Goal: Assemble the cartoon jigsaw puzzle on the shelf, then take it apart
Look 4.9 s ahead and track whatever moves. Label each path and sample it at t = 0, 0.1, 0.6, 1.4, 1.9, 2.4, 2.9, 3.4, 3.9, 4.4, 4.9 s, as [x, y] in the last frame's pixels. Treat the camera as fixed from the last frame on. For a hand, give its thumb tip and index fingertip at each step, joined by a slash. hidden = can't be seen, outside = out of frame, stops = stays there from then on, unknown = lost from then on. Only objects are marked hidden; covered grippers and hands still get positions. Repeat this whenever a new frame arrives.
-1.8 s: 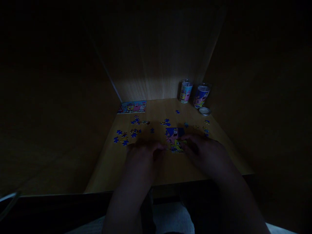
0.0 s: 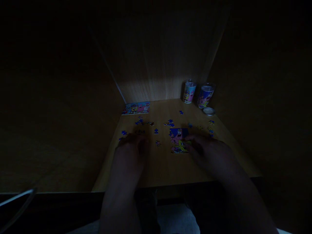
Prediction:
pink and blue jigsaw piece: [140, 118] [140, 118] [140, 118] [140, 118] [140, 118] [140, 118] [140, 118] [142, 115] [144, 113] [146, 111] [172, 138]
left hand: [144, 142]/[147, 142] [152, 143]/[154, 144] [160, 146]/[163, 146] [157, 142]/[160, 142] [214, 179]/[216, 179] [169, 144]/[171, 146] [168, 145]/[171, 148] [137, 118]/[138, 117] [140, 118]/[141, 114] [149, 113]/[148, 111] [173, 139]/[173, 138]

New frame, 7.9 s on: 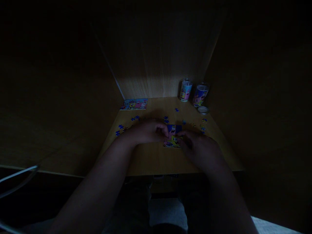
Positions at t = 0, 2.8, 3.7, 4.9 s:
blue jigsaw edge piece: [166, 118] [166, 118] [166, 118] [160, 129]

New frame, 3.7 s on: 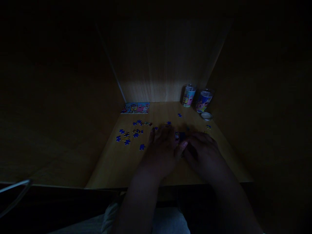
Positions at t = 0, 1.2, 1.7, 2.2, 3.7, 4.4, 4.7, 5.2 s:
partly assembled cartoon jigsaw puzzle: [177, 142] [179, 145] [178, 146] [178, 148] [177, 150] [178, 146] stops
blue jigsaw edge piece: [169, 123] [164, 135] [163, 138] [161, 138] [164, 139] [167, 136] stops
left hand: [184, 144]/[175, 129] [157, 138]/[161, 140] [153, 146]/[163, 139] [156, 141]/[160, 135] [159, 141]/[162, 139] [152, 135]/[157, 133] [134, 135]/[136, 132] [138, 139]/[143, 136]
right hand: [185, 148]/[184, 147] [185, 147]/[183, 146] [185, 147]/[182, 147] [185, 150]/[179, 147] [182, 153]/[176, 151] [183, 152]/[177, 151] [184, 149]/[179, 148] [184, 148]/[180, 146]

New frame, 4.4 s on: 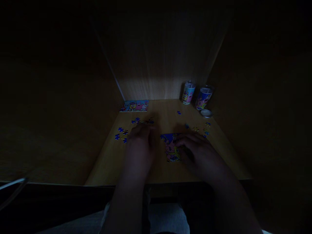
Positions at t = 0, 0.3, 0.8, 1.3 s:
left hand: [150, 133]/[156, 131] [132, 134]/[134, 130] [137, 137]/[142, 134] [153, 138]/[156, 133]

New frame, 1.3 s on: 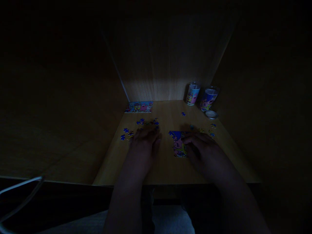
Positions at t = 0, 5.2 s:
left hand: [158, 139]/[161, 134] [204, 197]/[208, 203]
right hand: [189, 147]/[183, 145] [214, 138]/[216, 145]

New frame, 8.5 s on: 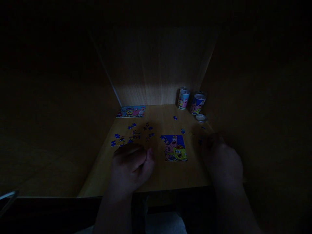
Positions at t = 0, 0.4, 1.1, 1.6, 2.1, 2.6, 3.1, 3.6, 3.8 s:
blue jigsaw piece: [175, 118] [175, 118] [163, 123] [156, 126] [157, 134] [163, 136] [165, 136] stops
left hand: [150, 150]/[139, 171] [172, 127]/[173, 128] [155, 127]/[159, 130] [152, 130]/[156, 133] [156, 136]/[158, 137] [163, 139]/[165, 139] [164, 142]/[166, 139] [167, 141]/[169, 140] [168, 142]/[168, 140]
right hand: [207, 141]/[209, 144] [205, 141]/[207, 143] [184, 149]/[180, 149] [185, 146]/[184, 149] stops

